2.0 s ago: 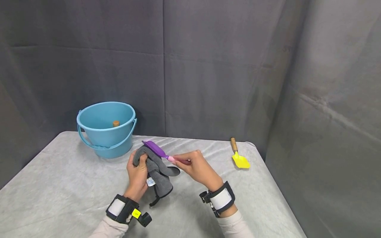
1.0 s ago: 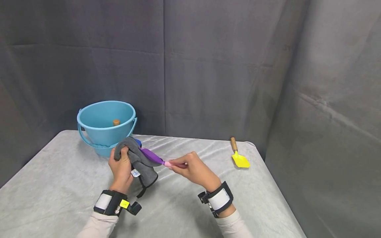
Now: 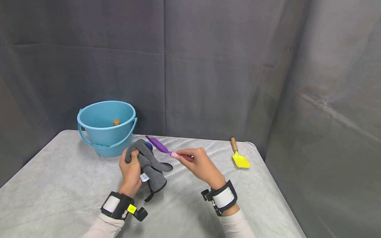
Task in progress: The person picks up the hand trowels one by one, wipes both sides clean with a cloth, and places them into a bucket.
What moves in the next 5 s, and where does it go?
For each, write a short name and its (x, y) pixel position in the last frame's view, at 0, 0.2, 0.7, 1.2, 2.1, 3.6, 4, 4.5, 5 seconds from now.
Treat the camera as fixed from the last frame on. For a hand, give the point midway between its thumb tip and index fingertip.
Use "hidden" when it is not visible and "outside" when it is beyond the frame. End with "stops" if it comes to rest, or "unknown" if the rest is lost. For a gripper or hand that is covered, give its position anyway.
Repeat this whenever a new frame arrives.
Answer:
gray cleaning cloth: (151, 165) (156, 168) (159, 171) (155, 168) (137, 160) (153, 167) (144, 163) (137, 160) (137, 159)
purple trowel with pink handle: (169, 153) (169, 152) (165, 155) (163, 157) (162, 162) (166, 156) (164, 159) (162, 162) (166, 159)
left hand: (141, 145) (148, 148) (151, 149) (146, 148) (129, 144) (143, 147) (135, 145) (127, 143) (128, 142)
right hand: (176, 156) (175, 155) (173, 157) (171, 159) (168, 163) (173, 159) (171, 161) (169, 164) (172, 160)

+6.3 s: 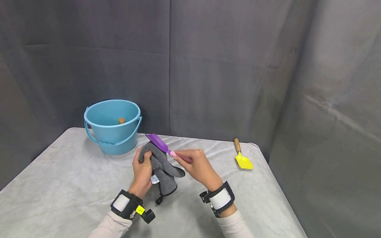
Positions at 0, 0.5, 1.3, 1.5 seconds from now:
gray cleaning cloth: (163, 167) (157, 165) (133, 153) (126, 150)
purple trowel with pink handle: (168, 152) (167, 155) (163, 162) (162, 160)
left hand: (154, 147) (147, 145) (126, 135) (119, 133)
right hand: (174, 154) (173, 158) (170, 163) (169, 162)

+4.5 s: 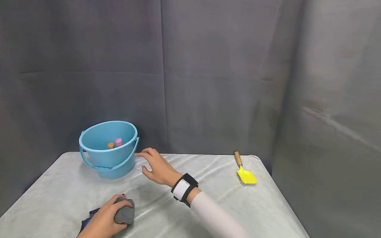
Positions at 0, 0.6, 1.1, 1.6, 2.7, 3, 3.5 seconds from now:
yellow trowel with wooden handle: (243, 171) (243, 171) (243, 171) (242, 170) (251, 176) (243, 175) (230, 171)
right hand: (145, 157) (203, 165) (232, 157) (237, 162) (251, 175) (243, 175) (231, 170)

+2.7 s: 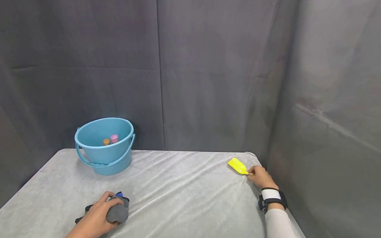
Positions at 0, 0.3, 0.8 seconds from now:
yellow trowel with wooden handle: (246, 173) (238, 172) (225, 167)
right hand: (246, 172) (239, 172) (227, 167)

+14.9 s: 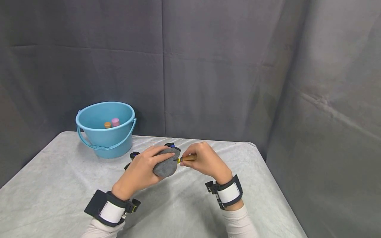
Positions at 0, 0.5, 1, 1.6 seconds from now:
gray cleaning cloth: (164, 165) (165, 166) (157, 163) (144, 158)
yellow trowel with wooden handle: (179, 160) (179, 162) (180, 159) (188, 151)
left hand: (172, 162) (172, 165) (165, 162) (153, 155)
right hand: (183, 160) (183, 161) (186, 159) (194, 153)

